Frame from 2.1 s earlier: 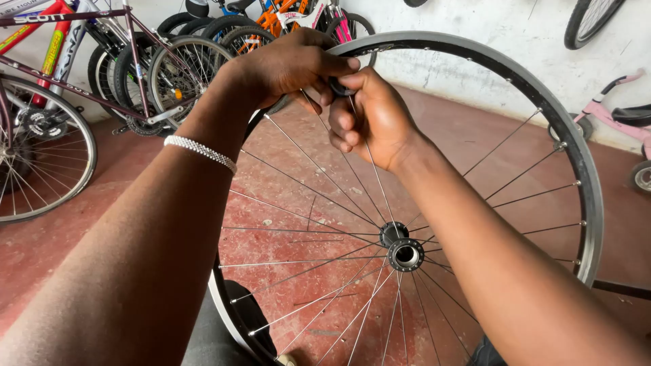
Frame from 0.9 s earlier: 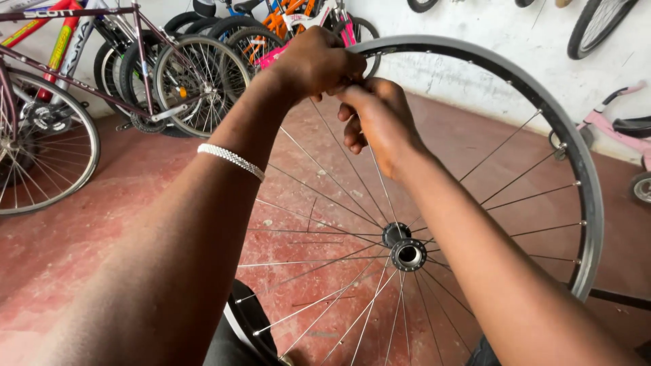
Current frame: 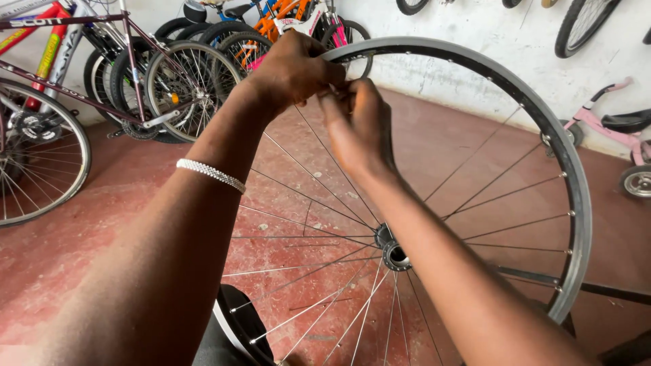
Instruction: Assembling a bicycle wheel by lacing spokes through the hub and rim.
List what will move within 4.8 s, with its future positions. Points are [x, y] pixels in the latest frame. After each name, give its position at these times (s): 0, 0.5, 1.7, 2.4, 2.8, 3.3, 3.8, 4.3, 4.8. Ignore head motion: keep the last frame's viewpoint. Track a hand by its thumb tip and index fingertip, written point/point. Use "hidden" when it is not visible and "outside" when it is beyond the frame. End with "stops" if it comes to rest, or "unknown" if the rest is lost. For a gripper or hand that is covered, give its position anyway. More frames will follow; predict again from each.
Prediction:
black and silver bicycle wheel: [393, 244] [391, 246] [393, 259] [395, 254] stops
small round spoke wrench: [341, 93] [339, 82] [419, 99] [418, 95] [426, 101] [412, 99] [407, 82] [407, 91] [415, 95]
left hand: [340, 80]/[336, 84] [336, 78]/[330, 86] [461, 44]/[418, 63] [438, 76]/[420, 82] [433, 84]/[419, 69] [434, 73]/[403, 76] [427, 50]/[399, 71] [438, 57]/[402, 79] [417, 69]/[401, 58]
right hand: [322, 91]/[335, 98] [333, 89]/[338, 98] [438, 81]/[408, 103] [414, 101]/[414, 102] [424, 81]/[422, 110] [418, 86]/[407, 107] [423, 81]/[416, 107] [432, 81]/[399, 108] [425, 97]/[416, 98]

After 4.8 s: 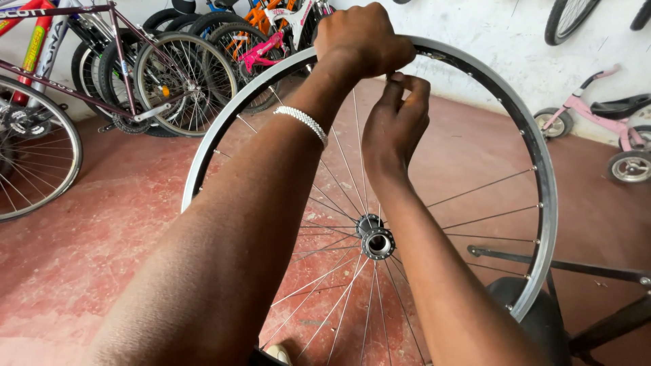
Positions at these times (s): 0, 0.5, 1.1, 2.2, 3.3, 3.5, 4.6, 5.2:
small round spoke wrench: [392, 78] [389, 75] hidden [375, 73] [376, 84] [385, 88] hidden hidden
thin metal spoke: [389, 183] [389, 183] [389, 183] [389, 183] [389, 183] [389, 183] [379, 150] [379, 150]
left hand: [394, 53]/[380, 42] [418, 51]/[375, 49] [424, 31]/[382, 66] [392, 25]/[384, 63] [389, 20]/[374, 53] [390, 17]/[381, 59] [395, 19]/[379, 51] [396, 17]/[380, 41]
right hand: [401, 80]/[393, 81] [395, 91]/[385, 79] [394, 66]/[380, 82] [379, 53]/[380, 68] [379, 69]/[377, 71] [391, 61]/[383, 77] [378, 59]/[384, 54] [379, 59]/[380, 53]

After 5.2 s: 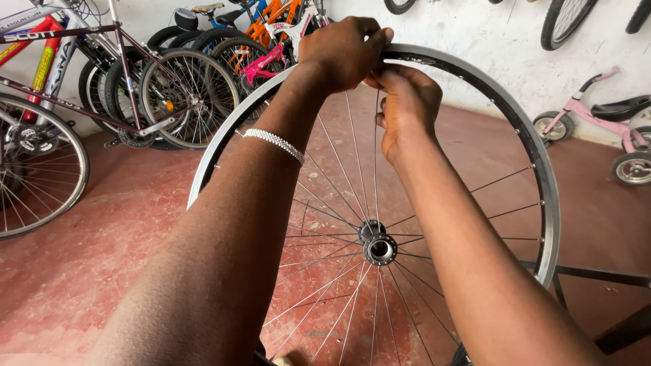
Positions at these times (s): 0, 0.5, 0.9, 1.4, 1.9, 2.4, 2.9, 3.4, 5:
left hand: [389, 30]/[375, 53] [390, 31]/[373, 56] [390, 31]/[372, 57] [391, 31]/[377, 39] [391, 33]/[376, 41] [392, 32]/[376, 41] [392, 35]/[376, 45] [390, 39]/[370, 41] unknown
right hand: [374, 71]/[375, 65] [380, 64]/[374, 63] [382, 65]/[385, 75] [380, 67]/[374, 62] [377, 69]/[376, 64] [377, 70]/[381, 68] [375, 67]/[375, 67] [377, 69]/[376, 68] [371, 211]/[364, 206]

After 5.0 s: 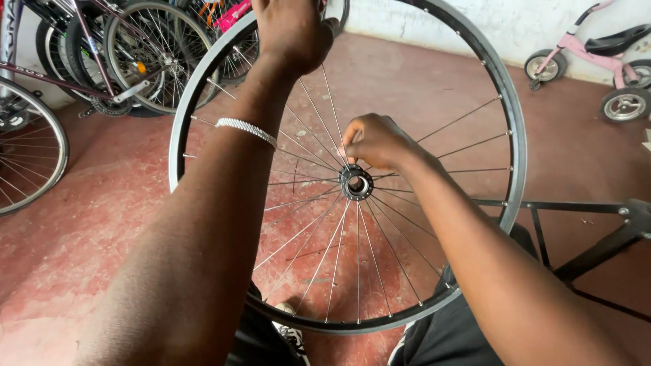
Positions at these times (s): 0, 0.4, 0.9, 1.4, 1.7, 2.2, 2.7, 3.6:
thin metal spoke: hidden hidden [368, 180] [356, 52] [362, 89] hidden hidden hidden

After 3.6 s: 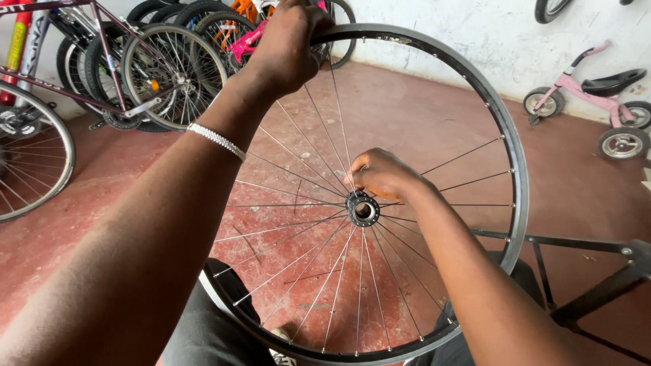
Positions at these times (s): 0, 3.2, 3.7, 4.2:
left hand: [314, 50]/[327, 30] [309, 56]/[304, 68] unknown

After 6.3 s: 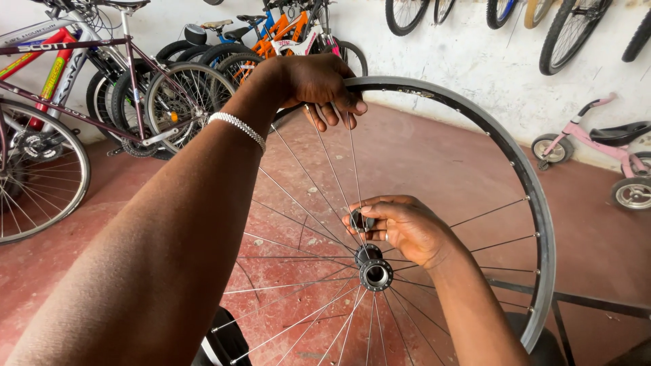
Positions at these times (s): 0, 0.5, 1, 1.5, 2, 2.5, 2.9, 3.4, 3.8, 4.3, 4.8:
small round spoke wrench: [361, 220] [359, 209] [349, 108] [350, 107] [352, 115] [350, 112] [355, 113] [350, 119] [348, 121] [344, 120] [350, 120]
left hand: [363, 113]/[357, 115] [365, 114]/[358, 118] [388, 44]/[366, 115] [385, 65]/[360, 97] [365, 100]/[347, 99] [371, 99]/[349, 101] [379, 89]/[356, 97] [367, 107]/[344, 105] [349, 101]/[340, 91] [349, 112]/[341, 112] [371, 107]/[334, 103]
right hand: [365, 211]/[352, 210] [364, 204]/[353, 193] [356, 110]/[351, 88] [354, 114]/[352, 100] [348, 121]/[344, 99] [358, 102]/[341, 114] [350, 118]/[352, 124] [354, 120]/[340, 127] [356, 104]/[340, 126] [343, 123]/[340, 126] [348, 127]/[343, 129]

